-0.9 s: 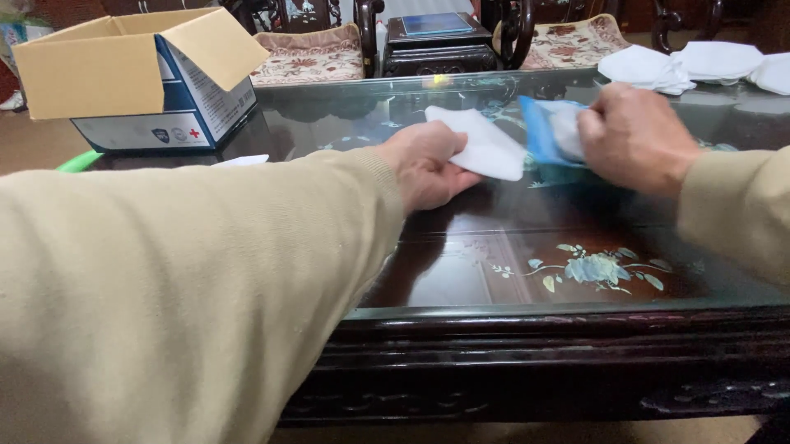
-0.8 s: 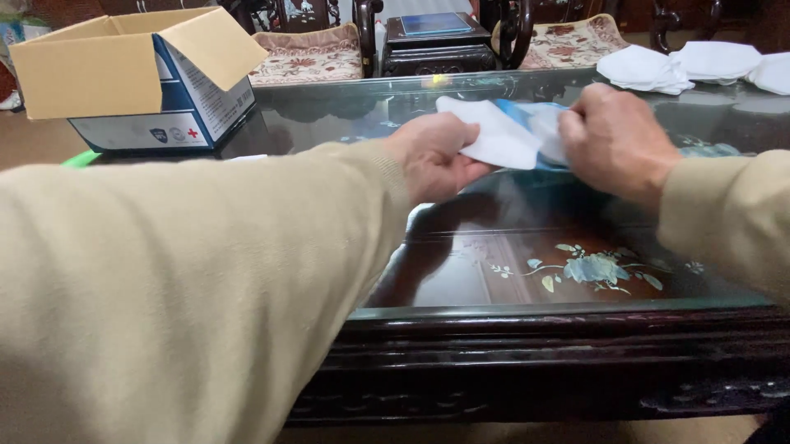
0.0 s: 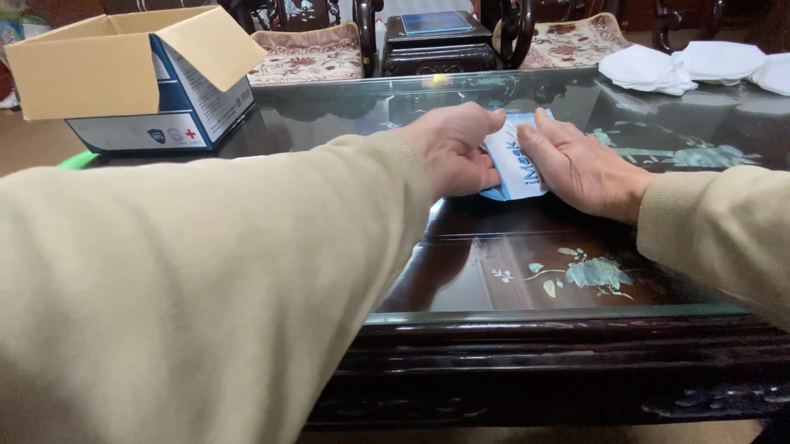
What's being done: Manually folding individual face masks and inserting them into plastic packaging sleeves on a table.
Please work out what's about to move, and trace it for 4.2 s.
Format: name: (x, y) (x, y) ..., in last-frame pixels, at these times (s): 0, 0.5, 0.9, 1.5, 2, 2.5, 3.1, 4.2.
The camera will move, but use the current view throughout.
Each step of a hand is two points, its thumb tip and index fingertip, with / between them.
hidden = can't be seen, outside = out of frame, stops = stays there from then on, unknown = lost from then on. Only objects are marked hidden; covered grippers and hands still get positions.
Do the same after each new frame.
blue and white plastic mask sleeve: (518, 158) (514, 154) (519, 161) (522, 164) (600, 150) (656, 145) (645, 139) (645, 139)
white folded face mask: (229, 173) (229, 173) (229, 173) (229, 173) (229, 173) (219, 176) (215, 177) (464, 130)
left hand: (503, 108)/(498, 133) (501, 132)/(483, 146) (474, 150)/(471, 158) (444, 176)/(449, 173) (403, 160)/(422, 159) (364, 152)/(361, 145) (206, 192)/(179, 174) (453, 151)/(460, 162)
right hand: (511, 114)/(532, 113) (508, 124)/(522, 122) (504, 125)/(518, 121) (494, 150)/(503, 136) (591, 142)/(597, 158) (640, 134)/(661, 162) (641, 133)/(671, 145) (475, 153)/(477, 160)

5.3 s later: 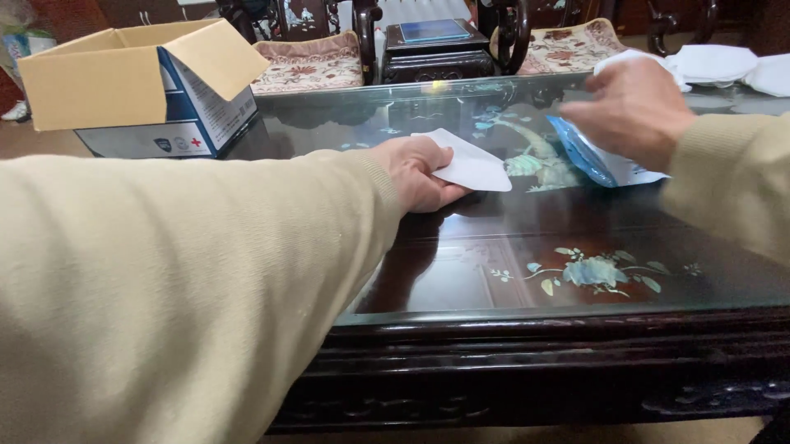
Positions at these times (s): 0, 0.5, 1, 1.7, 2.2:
blue and white plastic mask sleeve: (607, 155) (597, 147) (540, 168) (526, 158) (530, 163)
white folded face mask: (467, 162) (471, 162) (490, 153) hidden hidden
left hand: (451, 156)/(454, 153) (454, 155)/(455, 148) (475, 135)/(469, 144) (517, 109)/(515, 139) (438, 187)/(450, 189)
right hand: (553, 120)/(578, 108) (604, 139)/(607, 154) (514, 138)/(515, 147) (522, 121)/(528, 121) (525, 144)/(530, 123)

